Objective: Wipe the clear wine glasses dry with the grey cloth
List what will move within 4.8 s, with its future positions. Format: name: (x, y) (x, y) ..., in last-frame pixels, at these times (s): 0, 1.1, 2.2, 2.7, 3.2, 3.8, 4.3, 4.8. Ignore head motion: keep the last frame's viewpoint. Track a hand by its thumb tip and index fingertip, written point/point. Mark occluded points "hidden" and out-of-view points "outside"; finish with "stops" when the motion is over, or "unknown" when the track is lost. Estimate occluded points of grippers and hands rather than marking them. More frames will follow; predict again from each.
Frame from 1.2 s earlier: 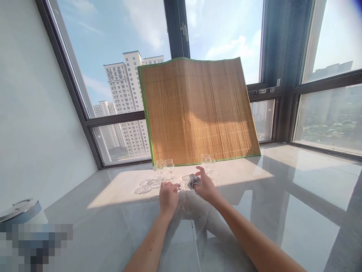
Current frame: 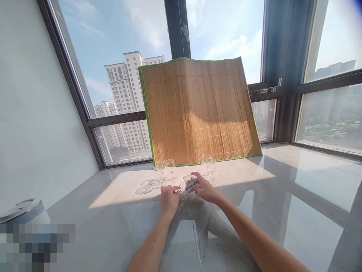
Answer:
grey cloth: (193, 185) (197, 175) (192, 183) (181, 204) (179, 204) (184, 200) (198, 194) (200, 192)
clear wine glass: (187, 186) (181, 179) (181, 183) (179, 182) (181, 180) (196, 177) (215, 177) (218, 179)
left hand: (176, 192)/(180, 188) (177, 181)/(180, 187) (180, 193)/(181, 197) (158, 188)/(157, 182) (169, 192)/(166, 184) (169, 194)/(168, 187) stops
right hand: (196, 189)/(190, 175) (199, 177)/(200, 168) (196, 186)/(191, 171) (187, 204)/(178, 187) (180, 211)/(176, 189) (183, 203)/(187, 186) (199, 194)/(204, 182) (201, 192)/(206, 181)

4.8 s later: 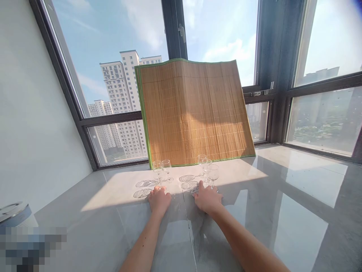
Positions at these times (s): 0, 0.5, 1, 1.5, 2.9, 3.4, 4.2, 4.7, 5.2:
grey cloth: (195, 193) (195, 193) (194, 194) (186, 196) (191, 181) (186, 184) (191, 182) (188, 182) (186, 187)
clear wine glass: (158, 178) (158, 178) (158, 178) (161, 179) (179, 187) (178, 188) (180, 185) stops
left hand: (166, 194)/(166, 189) (167, 194)/(166, 189) (164, 191)/(162, 189) (163, 190)/(162, 185) (168, 196)/(175, 194) (166, 196)/(172, 194) (168, 193)/(175, 191) (168, 194)/(175, 193) (170, 194)/(174, 194)
right hand: (196, 192)/(201, 181) (196, 192)/(201, 182) (195, 196)/(198, 185) (192, 199)/(185, 193) (192, 182)/(190, 178) (187, 191)/(184, 179) (193, 186)/(190, 173) (193, 186)/(192, 169) (192, 189)/(187, 178)

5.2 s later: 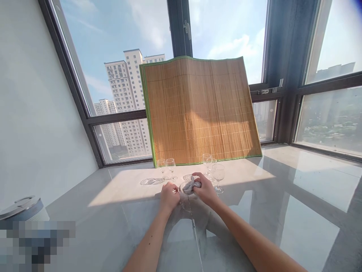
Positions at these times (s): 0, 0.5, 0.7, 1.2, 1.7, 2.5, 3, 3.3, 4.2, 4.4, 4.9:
grey cloth: (191, 186) (194, 182) (194, 181) (194, 183) (199, 176) (189, 200) (183, 203) (186, 198) (190, 189) stops
clear wine glass: (186, 187) (187, 184) (188, 184) (187, 184) (181, 179) (181, 178) (182, 178) (187, 176) (195, 167) (195, 167) (196, 164)
left hand: (174, 192)/(178, 193) (182, 192)/(182, 193) (182, 191)/(182, 194) (183, 189)/(181, 195) (182, 188)/(182, 193) (177, 195)/(182, 183) (168, 189)/(172, 184) (169, 189)/(173, 185) (172, 190)/(176, 188) stops
right hand: (197, 188)/(192, 177) (199, 182)/(197, 168) (199, 182)/(199, 165) (197, 183)/(193, 173) (203, 178)/(201, 168) (193, 196)/(183, 185) (188, 202)/(178, 191) (191, 195)/(184, 187) (198, 187)/(192, 181) stops

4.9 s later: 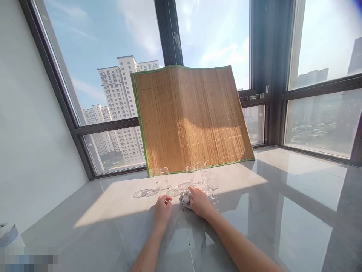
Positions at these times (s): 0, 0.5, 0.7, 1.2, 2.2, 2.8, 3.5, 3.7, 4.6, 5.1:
grey cloth: (186, 199) (186, 198) (186, 198) (186, 199) (184, 199) (186, 198) (181, 195) (183, 193) (188, 189) (186, 193)
clear wine glass: (165, 175) (165, 175) (165, 175) (165, 175) (165, 176) (171, 187) (176, 198) stops
left hand: (168, 203)/(172, 202) (168, 203)/(173, 202) (168, 203)/(173, 202) (168, 203)/(172, 201) (174, 194)/(173, 189) (174, 201)/(174, 208) (171, 202)/(173, 202) (169, 205)/(174, 204) (163, 205)/(168, 203) (164, 204)/(171, 204)
right hand: (194, 196)/(188, 192) (194, 196)/(188, 191) (193, 196)/(189, 191) (192, 197)/(188, 193) (192, 206)/(183, 190) (191, 201)/(186, 184) (186, 199)/(180, 183) (188, 197)/(182, 182) (190, 192)/(188, 180) (189, 196)/(185, 181)

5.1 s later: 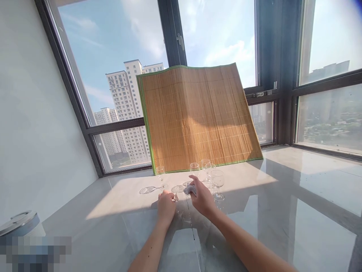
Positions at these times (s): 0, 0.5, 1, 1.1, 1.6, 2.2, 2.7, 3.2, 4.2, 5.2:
grey cloth: (190, 190) (187, 198) (188, 190) (189, 188) (191, 184) (182, 195) (181, 216) (182, 210) (193, 195) (192, 197)
clear wine glass: (182, 195) (182, 197) (182, 195) (183, 193) (181, 186) (181, 185) (183, 187) (185, 185) (197, 177) (198, 177)
left hand: (169, 200)/(175, 201) (170, 202)/(177, 201) (174, 199)/(179, 199) (176, 197)/(180, 196) (179, 196)/(182, 193) (184, 204)/(187, 206) (161, 193)/(166, 192) (166, 194)/(167, 193) (172, 192)/(170, 189) (172, 190)/(169, 188)
right hand: (194, 192)/(189, 178) (195, 203)/(186, 187) (190, 194)/(186, 182) (190, 191)/(188, 180) (191, 185)/(192, 176) (185, 198)/(181, 190) (187, 218)/(176, 204) (188, 214)/(184, 207) (197, 199)/(194, 191) (197, 204)/(194, 193)

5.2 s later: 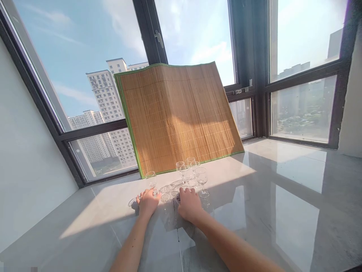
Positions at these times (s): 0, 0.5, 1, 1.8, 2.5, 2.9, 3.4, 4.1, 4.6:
grey cloth: (178, 198) (178, 198) (177, 199) (177, 201) (178, 200) (178, 201) (174, 203) (170, 192) (176, 187)
clear wine glass: (150, 181) (155, 182) (159, 186) (158, 187) (158, 186) (158, 187) (159, 187) (166, 193) (168, 195)
left hand: (158, 193)/(156, 191) (160, 195)/(160, 196) (165, 201)/(165, 203) (165, 200)/(165, 203) (165, 200)/(166, 202) (165, 200)/(166, 203) (164, 197)/(166, 198) (161, 198)/(166, 200) (161, 198)/(165, 198)
right hand: (183, 204)/(180, 194) (183, 204)/(179, 194) (183, 204)/(179, 195) (182, 204)/(179, 197) (182, 204)/(179, 194) (183, 203)/(180, 195) (178, 211)/(175, 190) (177, 197)/(172, 177) (182, 190)/(180, 173)

